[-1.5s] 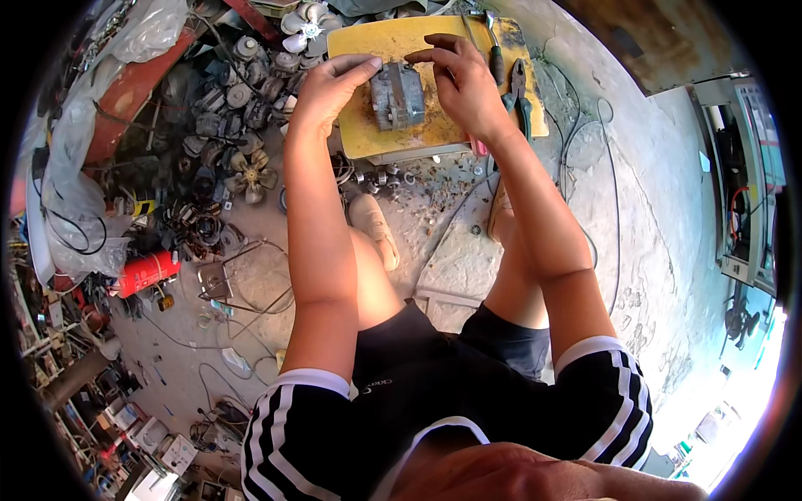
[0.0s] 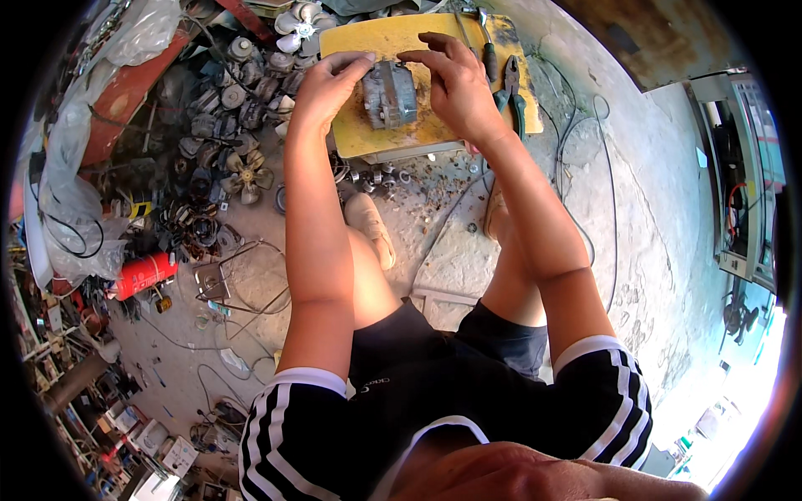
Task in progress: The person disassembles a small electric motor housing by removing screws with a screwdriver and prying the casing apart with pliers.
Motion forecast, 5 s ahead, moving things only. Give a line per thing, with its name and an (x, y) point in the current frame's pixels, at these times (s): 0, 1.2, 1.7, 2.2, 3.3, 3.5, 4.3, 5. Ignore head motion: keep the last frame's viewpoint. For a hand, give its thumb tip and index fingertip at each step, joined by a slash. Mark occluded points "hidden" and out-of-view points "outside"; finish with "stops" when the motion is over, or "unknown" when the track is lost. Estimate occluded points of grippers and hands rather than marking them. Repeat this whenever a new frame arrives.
long thin metal bolt: hidden hidden hidden hidden hidden hidden (374, 60) (329, 41)
left hand: (373, 58)/(365, 59) (369, 58)/(364, 54) (369, 59)/(360, 60) (371, 60)/(366, 57) (371, 57)/(367, 56) (370, 58)/(366, 56) (367, 62)/(358, 62) (320, 43)/(317, 41)
right hand: (439, 74)/(406, 56) (438, 66)/(405, 54) (424, 63)/(414, 54) (422, 63)/(406, 53) (412, 54)/(404, 51) (407, 59)/(411, 60) (424, 62)/(417, 64) (427, 57)/(425, 55)

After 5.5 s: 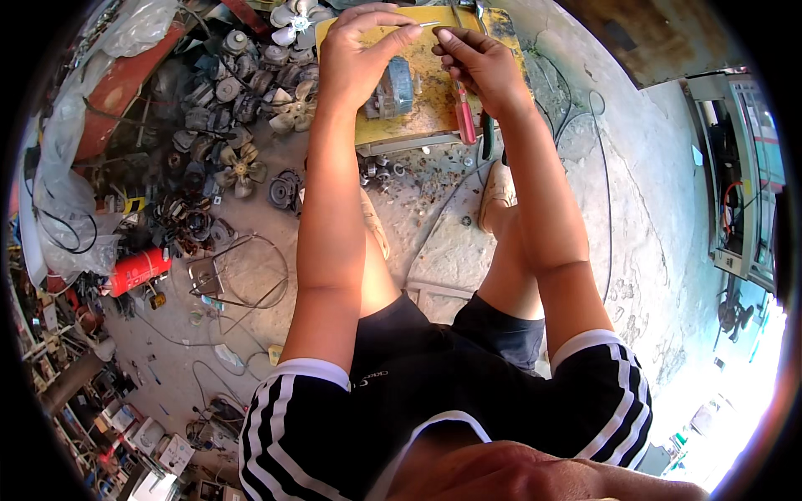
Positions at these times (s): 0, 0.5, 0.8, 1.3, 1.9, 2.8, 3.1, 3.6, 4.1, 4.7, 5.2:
grey metal electric motor: (390, 86) (390, 86) (386, 83) (383, 67) (388, 56) (367, 43) (367, 43) (370, 45) (370, 43) stops
red-handled socket screwdriver: (460, 98) (460, 98) (460, 98) (460, 98) (458, 93) (495, 29) (468, 34) (452, 37) (456, 30) (449, 19) (452, 16)
long thin metal bolt: (427, 24) hidden hidden hidden (438, 69) stops
left hand: (412, 31)/(408, 25) (403, 85)/(375, 25) (391, 119)/(376, 42) (393, 69)/(373, 33) (406, 52)/(391, 24) (389, 63)/(337, 30) (384, 62)/(333, 27) (384, 67)/(343, 27) (388, 65)/(347, 23) (388, 57)/(340, 22) (388, 55)/(341, 21)
right hand: (443, 34)/(433, 37) (442, 56)/(448, 64) (436, 57)/(446, 55) (421, 76)/(416, 51) (457, 104)/(481, 104) (553, 37)/(526, 44) (530, 31)/(504, 44) (514, 30)/(484, 51) (501, 39)/(498, 34) (516, 28)/(509, 18) (517, 26)/(513, 16)

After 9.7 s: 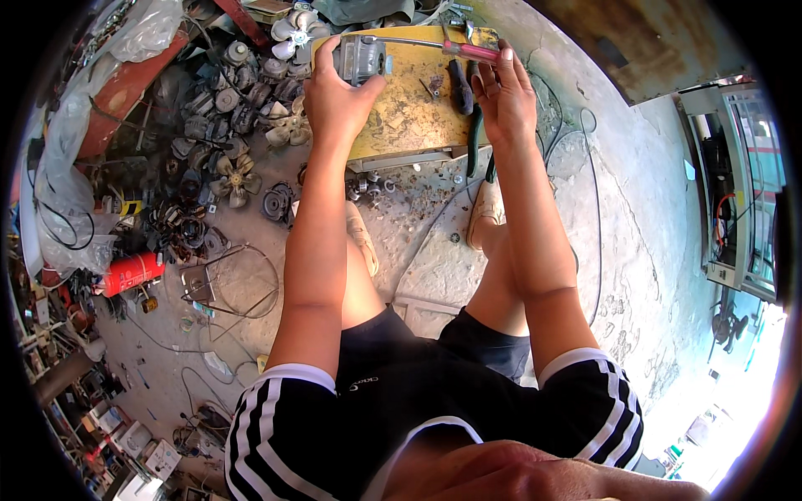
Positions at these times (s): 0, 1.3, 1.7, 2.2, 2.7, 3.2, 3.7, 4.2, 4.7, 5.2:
red-handled socket screwdriver: (442, 46) (445, 43) (448, 42) (451, 44) (452, 43) (452, 44) (448, 41) (446, 40) (452, 47) (450, 70)
right hand: (504, 52)/(500, 45) (512, 51)/(506, 37) (514, 51)/(512, 37) (511, 51)/(509, 37) (513, 51)/(498, 45) (515, 55)/(511, 40) (518, 52)/(510, 37) (508, 53)/(495, 44) (516, 53)/(493, 53) (483, 70)/(472, 80)

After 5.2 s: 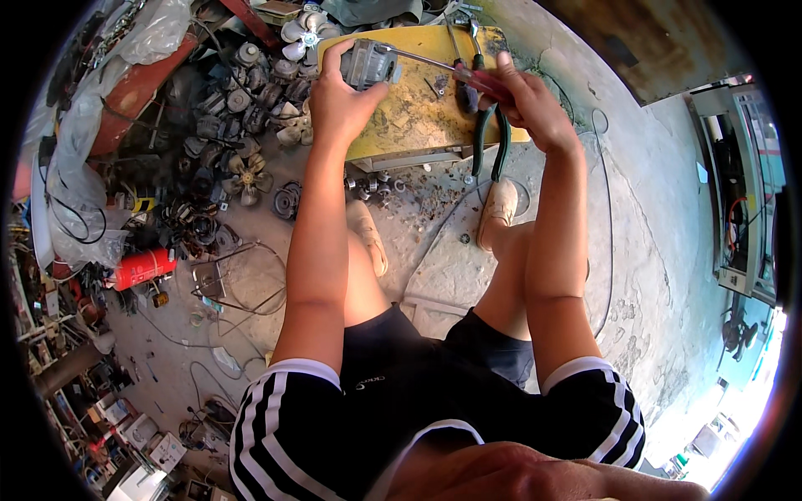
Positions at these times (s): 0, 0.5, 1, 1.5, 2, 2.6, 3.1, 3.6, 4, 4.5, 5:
grey metal electric motor: (370, 65) (373, 65) (372, 65) (372, 65) (374, 66) (368, 62) (376, 64) (397, 71) (408, 74) stops
red-handled socket screwdriver: (454, 69) (453, 74) (451, 76) (454, 73) (458, 73) (496, 61) (480, 89) (472, 84) hidden hidden hidden
left hand: (382, 82)/(350, 44) (384, 86)/(355, 45) (386, 86)/(356, 44) (386, 85)/(356, 43) (387, 86)/(358, 45) (386, 79)/(346, 44) (391, 82)/(354, 45) (406, 90)/(385, 45) (416, 93)/(400, 48) (420, 92)/(399, 45) (424, 89)/(403, 44)
right hand: (486, 68)/(477, 79) (476, 74)/(467, 83) (464, 92)/(467, 85) (464, 88)/(478, 66) (466, 84)/(478, 72) (491, 75)/(504, 76) (474, 101)/(496, 101) (464, 66)/(463, 63) (447, 75)/(432, 57) (454, 77)/(435, 51) (455, 78)/(436, 51)

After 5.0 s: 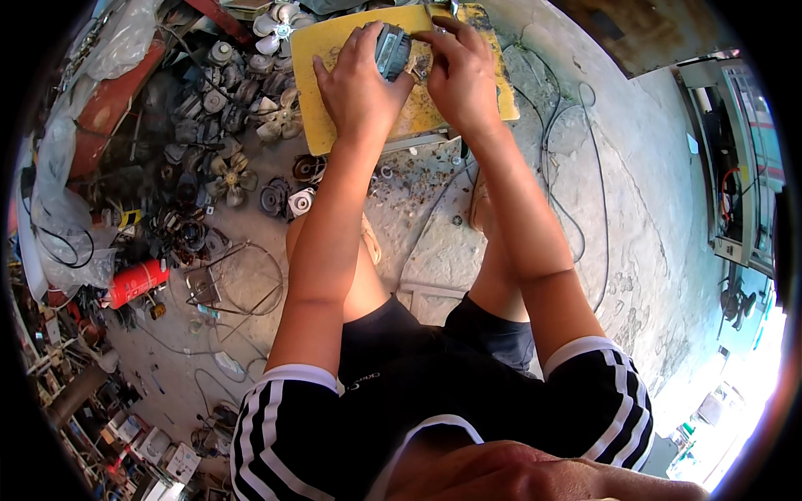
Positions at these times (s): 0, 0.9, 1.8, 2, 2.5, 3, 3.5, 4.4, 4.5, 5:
grey metal electric motor: (390, 51) (398, 50) (394, 52) (397, 57) (379, 61) (379, 61) (380, 68) (382, 62) (375, 50) (349, 58)
red-handled socket screwdriver: hidden hidden hidden hidden (481, 99) (481, 99) (481, 99) (481, 99) (481, 99) (467, 67)
long thin metal bolt: hidden hidden hidden hidden hidden (350, 31) (395, 50) hidden hidden hidden
left hand: (405, 71)/(380, 26) (409, 69)/(386, 24) (409, 73)/(383, 20) (408, 76)/(395, 25) (385, 78)/(369, 34) (345, 29)/(342, 28) (386, 44)/(378, 39) (387, 90)/(368, 34) (390, 80)/(352, 29) (363, 65)/(327, 34)
right hand: (438, 57)/(416, 31) (447, 52)/(425, 28) (430, 56)/(416, 39) (426, 56)/(418, 41) (381, 75)/(405, 47) (379, 69)/(409, 36) (400, 57)/(407, 47) (463, 37)/(467, 33) (487, 40)/(491, 40) (462, 81)/(487, 69)

